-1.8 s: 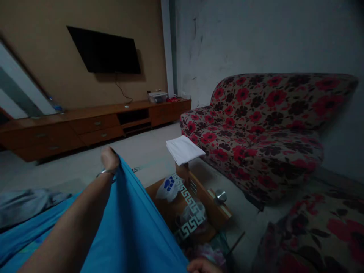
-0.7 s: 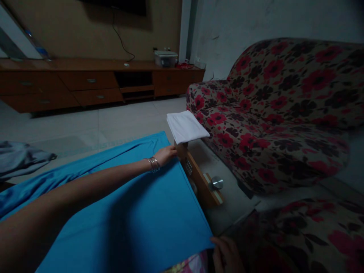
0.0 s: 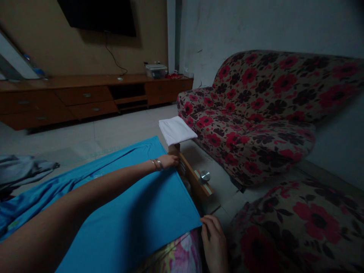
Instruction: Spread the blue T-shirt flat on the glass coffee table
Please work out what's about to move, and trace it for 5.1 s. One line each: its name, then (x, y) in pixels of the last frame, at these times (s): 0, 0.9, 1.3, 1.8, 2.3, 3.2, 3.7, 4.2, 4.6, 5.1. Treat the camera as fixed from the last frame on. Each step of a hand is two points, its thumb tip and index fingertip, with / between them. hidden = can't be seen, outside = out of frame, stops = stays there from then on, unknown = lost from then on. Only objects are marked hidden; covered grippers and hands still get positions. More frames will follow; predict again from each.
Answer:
blue T-shirt: (102, 216) (105, 225) (107, 226) (101, 219) (95, 221) (105, 226) (104, 226) (103, 226) (105, 221) (108, 219)
left hand: (174, 165)/(175, 167) (175, 163)/(177, 164) (176, 163)/(177, 164) (175, 164)/(174, 164) (180, 187)/(177, 173) (47, 207)/(53, 206) (22, 188)/(17, 188) (56, 168)/(56, 162) (59, 171)/(63, 168) (61, 163)/(65, 164)
right hand: (206, 225)/(200, 222) (194, 203)/(193, 202) (194, 199)/(192, 201) (195, 203)/(190, 199) (175, 177)/(173, 170) (151, 153)/(150, 149) (150, 152)/(149, 149) (149, 152)/(149, 148) (149, 143)/(150, 143) (152, 140)/(152, 140)

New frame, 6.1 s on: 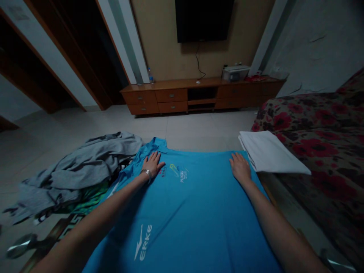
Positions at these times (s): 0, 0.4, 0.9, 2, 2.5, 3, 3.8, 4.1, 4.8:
blue T-shirt: (182, 220) (180, 223) (178, 224) (173, 250) (169, 263) (161, 272) outside outside outside
left hand: (163, 163)/(160, 155) (149, 176)/(148, 164) (136, 185)/(138, 173) outside outside outside outside outside outside
right hand: (230, 161)/(232, 156) (227, 168)/(229, 160) (234, 186)/(234, 176) outside outside outside outside outside outside

